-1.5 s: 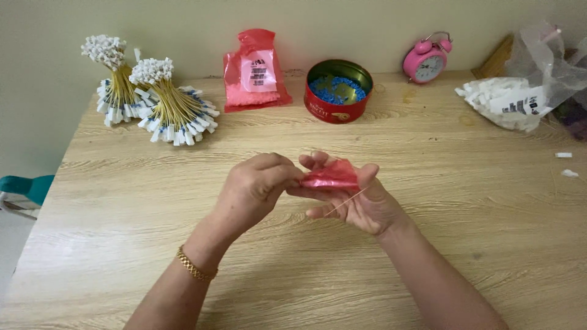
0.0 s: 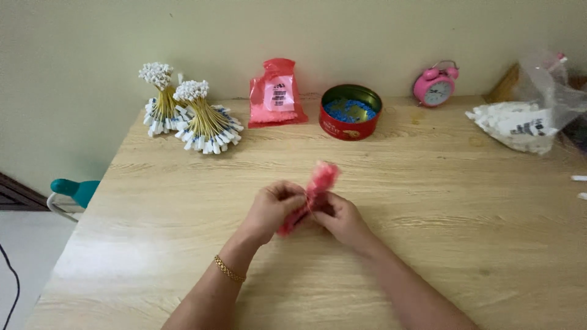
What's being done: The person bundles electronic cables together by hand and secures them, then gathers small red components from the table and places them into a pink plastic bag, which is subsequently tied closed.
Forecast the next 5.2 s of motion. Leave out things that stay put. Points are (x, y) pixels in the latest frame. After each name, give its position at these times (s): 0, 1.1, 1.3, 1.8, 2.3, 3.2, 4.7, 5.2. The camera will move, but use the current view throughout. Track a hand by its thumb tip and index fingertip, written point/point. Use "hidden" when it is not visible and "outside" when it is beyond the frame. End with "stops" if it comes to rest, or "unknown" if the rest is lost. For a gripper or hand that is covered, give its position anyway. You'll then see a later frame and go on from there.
rolled red plastic bag: (310, 198) (305, 202) (309, 205) (313, 209) (300, 192) (315, 181) stops
bundle of yellow cables with white connectors: (205, 117) (232, 176) (255, 190) stops
bundle of yellow cables with white connectors: (162, 99) (162, 99) (162, 99) (188, 125) (168, 165) (194, 158) (225, 135) (225, 135)
pink plastic bag of small red parts: (276, 95) (276, 95) (276, 95) (276, 95) (276, 95) (276, 95) (284, 89) (285, 62)
round red tin of blue parts: (350, 112) (350, 112) (350, 112) (350, 112) (350, 112) (358, 145) (364, 144) (364, 144)
left hand: (302, 196)/(303, 194) (200, 171)/(206, 129) (159, 95)/(118, 53) (186, 101)/(156, 77) (172, 152)/(134, 125) (208, 159)/(173, 128) (269, 92)/(273, 93) (270, 69)/(281, 71)
right hand: (311, 215)/(309, 205) (306, 178)/(312, 168) (311, 179)/(316, 173) (317, 182)/(322, 176) (302, 166)/(304, 161) (338, 160)/(343, 156) (286, 93)/(311, 71) (273, 61)/(289, 35)

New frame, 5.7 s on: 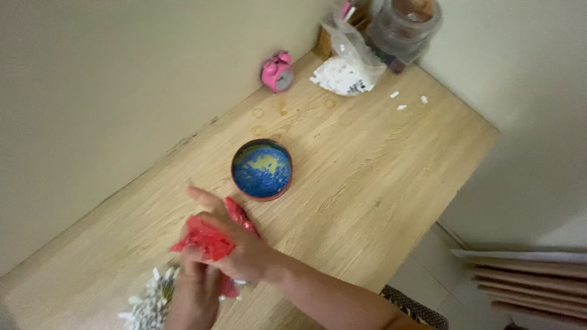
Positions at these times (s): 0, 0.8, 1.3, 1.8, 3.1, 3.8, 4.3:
pink plastic bag of small red parts: (207, 246) (155, 286) (164, 272) (155, 259) (128, 276) (135, 322) (147, 294)
thin rubber band: (258, 114) (258, 114) (234, 153) (190, 223) hidden hidden (152, 284)
left hand: (216, 263)/(210, 239) (129, 286)/(155, 294) (156, 266)/(168, 260) (154, 259)/(145, 232) (125, 279)/(120, 277) (126, 315)/(122, 290) (135, 299)/(130, 297)
right hand: (189, 253)/(182, 241) (258, 113)/(260, 111) (257, 113)/(264, 114) (188, 225)/(190, 228) outside/(116, 311) (174, 246)/(140, 265) outside/(114, 294)

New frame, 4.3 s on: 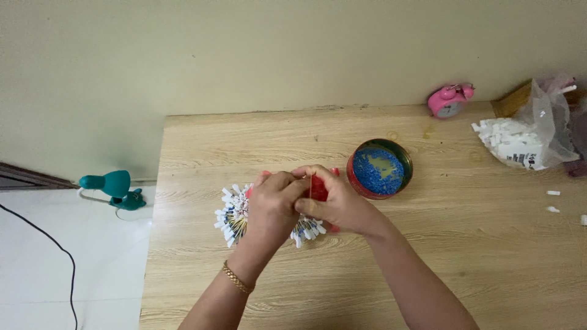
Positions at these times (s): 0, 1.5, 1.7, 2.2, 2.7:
pink plastic bag of small red parts: (316, 189) (333, 140) (309, 141) (318, 142) (318, 142)
round red tin of blue parts: (380, 169) (380, 169) (380, 169) (387, 171) (380, 151)
left hand: (305, 186)/(307, 183) (328, 144)/(329, 147) (302, 132)/(305, 136) (335, 173)/(323, 146) (370, 266)/(371, 236)
right hand: (297, 201)/(292, 173) (336, 164)/(347, 126) (358, 151)/(374, 122) (417, 180)/(422, 171) (402, 167)/(409, 154)

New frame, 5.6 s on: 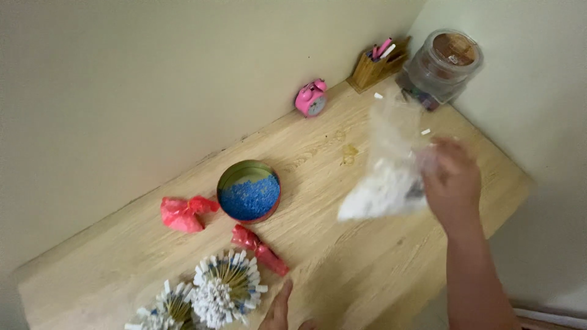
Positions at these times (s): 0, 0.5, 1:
clear plastic bag of white connectors: (390, 179) outside outside
right hand: (418, 160)/(417, 150) outside outside/(304, 273)

